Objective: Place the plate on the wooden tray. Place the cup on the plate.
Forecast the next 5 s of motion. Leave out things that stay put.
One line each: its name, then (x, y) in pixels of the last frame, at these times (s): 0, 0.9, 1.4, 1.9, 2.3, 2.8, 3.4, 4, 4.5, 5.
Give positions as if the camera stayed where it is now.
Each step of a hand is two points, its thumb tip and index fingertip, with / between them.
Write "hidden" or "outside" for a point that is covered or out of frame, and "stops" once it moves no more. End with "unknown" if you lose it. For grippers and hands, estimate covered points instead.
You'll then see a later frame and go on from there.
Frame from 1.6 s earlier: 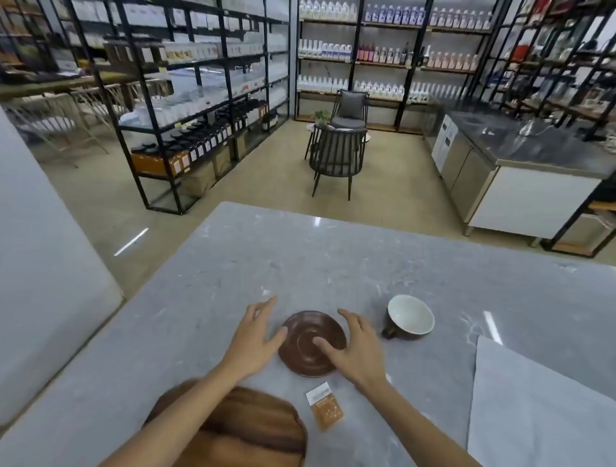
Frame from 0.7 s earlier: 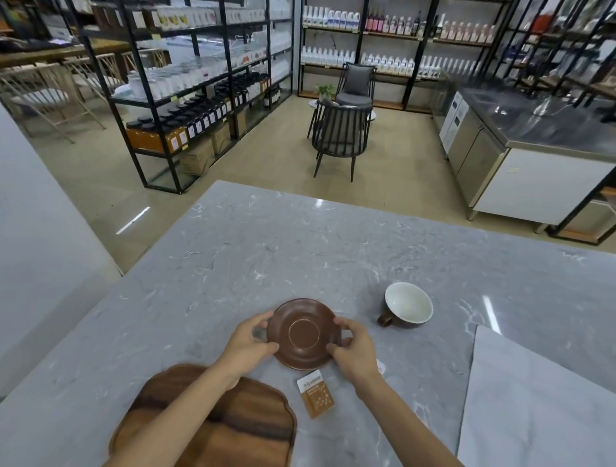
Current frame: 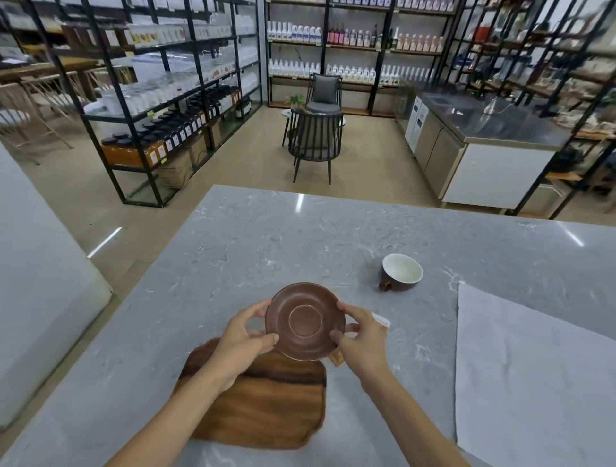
brown saucer plate: (305, 321) (268, 382) (265, 384) (264, 386) (267, 384) (267, 384) (262, 390) stops
left hand: (279, 337)/(274, 302) (227, 399)/(231, 364) (237, 417)/(224, 365) (235, 416)/(222, 365) (234, 417)/(220, 366) (230, 407)/(219, 359) (312, 313)/(314, 283) (387, 260)/(388, 248) (389, 269)/(391, 256) (379, 273)/(381, 258)
right hand: (334, 333)/(338, 304) (290, 403)/(299, 370) (257, 423)/(296, 375) (246, 431)/(289, 374) (250, 431)/(291, 374) (261, 426)/(306, 377) (377, 334)/(376, 327) (386, 276)/(377, 280) (383, 283)/(375, 282) (374, 287)/(369, 285)

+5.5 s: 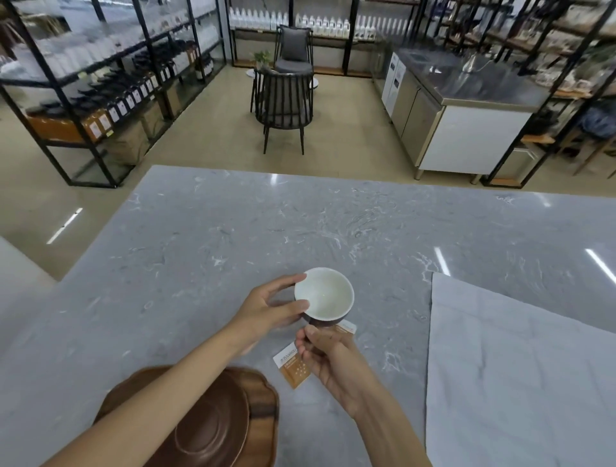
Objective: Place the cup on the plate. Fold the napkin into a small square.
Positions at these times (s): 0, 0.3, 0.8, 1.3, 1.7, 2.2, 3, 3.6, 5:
brown cup with white interior: (323, 297) (294, 323) (226, 378) (189, 420) (182, 434) (180, 432) (177, 436) (182, 432) (193, 442)
white cloth napkin: (522, 380) (522, 380) (522, 380) (522, 380) (522, 380) (522, 380) (522, 380) (522, 380) (529, 391)
left hand: (309, 302)/(306, 275) (276, 335)/(273, 302) (206, 400)/(203, 360) (167, 450)/(166, 401) outside/(154, 415) outside/(150, 391) outside/(155, 388) outside/(151, 393) outside
right hand: (305, 329)/(294, 337) (276, 363)/(261, 376) (205, 433)/(188, 460) outside outside (206, 453)/(210, 462) outside/(185, 412) outside/(211, 396) outside

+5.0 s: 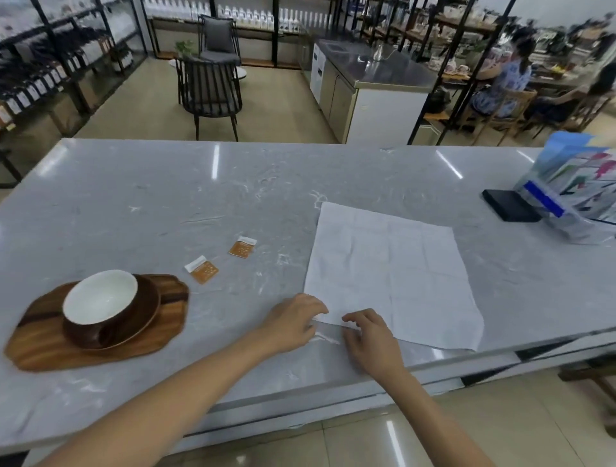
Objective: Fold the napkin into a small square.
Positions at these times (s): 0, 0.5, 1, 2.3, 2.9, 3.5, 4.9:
white cloth napkin: (390, 272) (393, 271) (374, 271) (366, 264) (418, 200) (388, 203) (365, 301)
left hand: (309, 323)/(325, 310) (293, 302)/(304, 296) (269, 299)/(276, 289) (303, 310)/(309, 309) (303, 123)/(301, 116) (301, 88)/(305, 81) (271, 273)/(274, 271)
right hand: (348, 331)/(345, 320) (403, 345)/(402, 334) (426, 346)/(419, 322) (402, 288)/(392, 283) outside (539, 104)/(533, 104) (431, 263)/(430, 262)

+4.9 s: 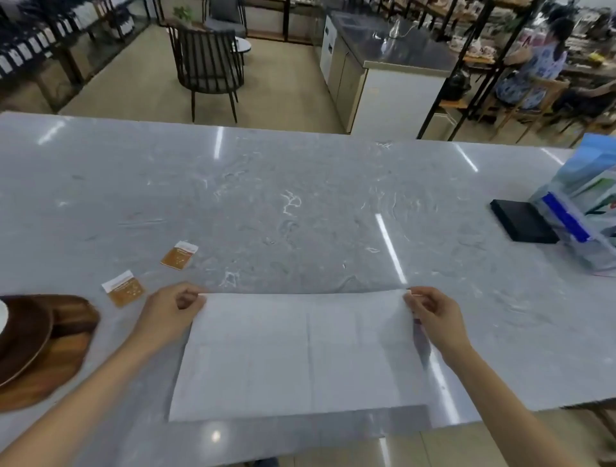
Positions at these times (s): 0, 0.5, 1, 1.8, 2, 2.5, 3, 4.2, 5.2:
white cloth napkin: (308, 354) (307, 351) (302, 349) (310, 325) (307, 325) (303, 324) (310, 324) (314, 333) (307, 398)
left hand: (204, 301)/(205, 300) (210, 306)/(205, 299) (205, 302)/(209, 297) (205, 287)/(214, 276) (205, 288)/(222, 274) (302, 308)/(299, 286) (230, 328)/(210, 301) outside/(211, 393) (191, 445)/(209, 439)
right hand: (407, 298)/(407, 296) (396, 303)/(396, 298) (394, 305)/(398, 304) (391, 274)/(395, 270) (389, 279)/(389, 273) (294, 326)/(295, 294) (381, 330)/(384, 300) (229, 441)/(227, 419) outside

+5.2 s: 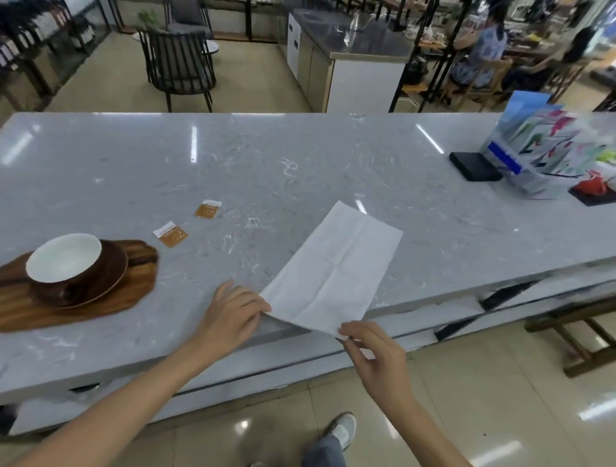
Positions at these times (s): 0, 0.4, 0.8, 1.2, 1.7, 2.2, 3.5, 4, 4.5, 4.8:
white cloth napkin: (332, 270) (356, 275) (371, 252) (360, 247) (352, 257) (351, 255) (357, 248) (353, 254) (350, 257) (343, 261)
left hand: (255, 311)/(265, 312) (297, 313)/(308, 309) (327, 235)/(321, 226) (329, 210)/(330, 202) (325, 216)/(325, 213) (327, 213)/(324, 210) (366, 286)/(361, 270) (377, 317)/(366, 296) (349, 314)/(349, 300) (326, 307)/(331, 302)
right hand: (346, 339)/(341, 332) (419, 339)/(418, 330) (433, 270)/(437, 260) (410, 224)/(412, 215) (397, 230)/(398, 227) (397, 230)/(398, 227) (396, 286)/(397, 270) (388, 303)/(393, 287) (360, 317)/(357, 297) (341, 317)/(333, 295)

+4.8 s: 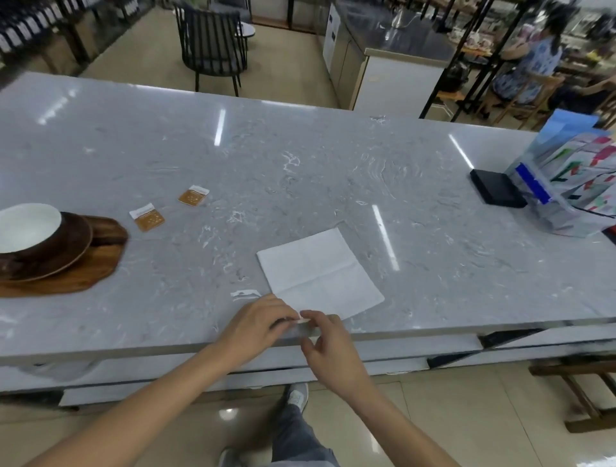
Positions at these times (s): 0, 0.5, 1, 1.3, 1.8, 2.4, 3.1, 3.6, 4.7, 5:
white cloth napkin: (320, 274) (288, 287) (289, 275) (287, 275) (291, 273) (289, 276) (284, 275) (283, 282) (287, 293) (291, 285)
left hand: (291, 322)/(299, 317) (236, 322)/(250, 316) (239, 264)/(244, 262) (243, 264)/(242, 261) (263, 264)/(262, 252) (270, 274)/(255, 247) (251, 295)/(249, 274) (267, 347)/(259, 306) (261, 316)/(269, 310) (272, 282)/(260, 293)
right hand: (306, 336)/(302, 310) (353, 322)/(343, 312) (339, 264)/(338, 250) (331, 259)/(333, 248) (320, 260)/(325, 245) (315, 270)/(323, 244) (331, 264)/(338, 250) (302, 339)/(299, 305) (312, 321)/(302, 313) (314, 285)/(314, 283)

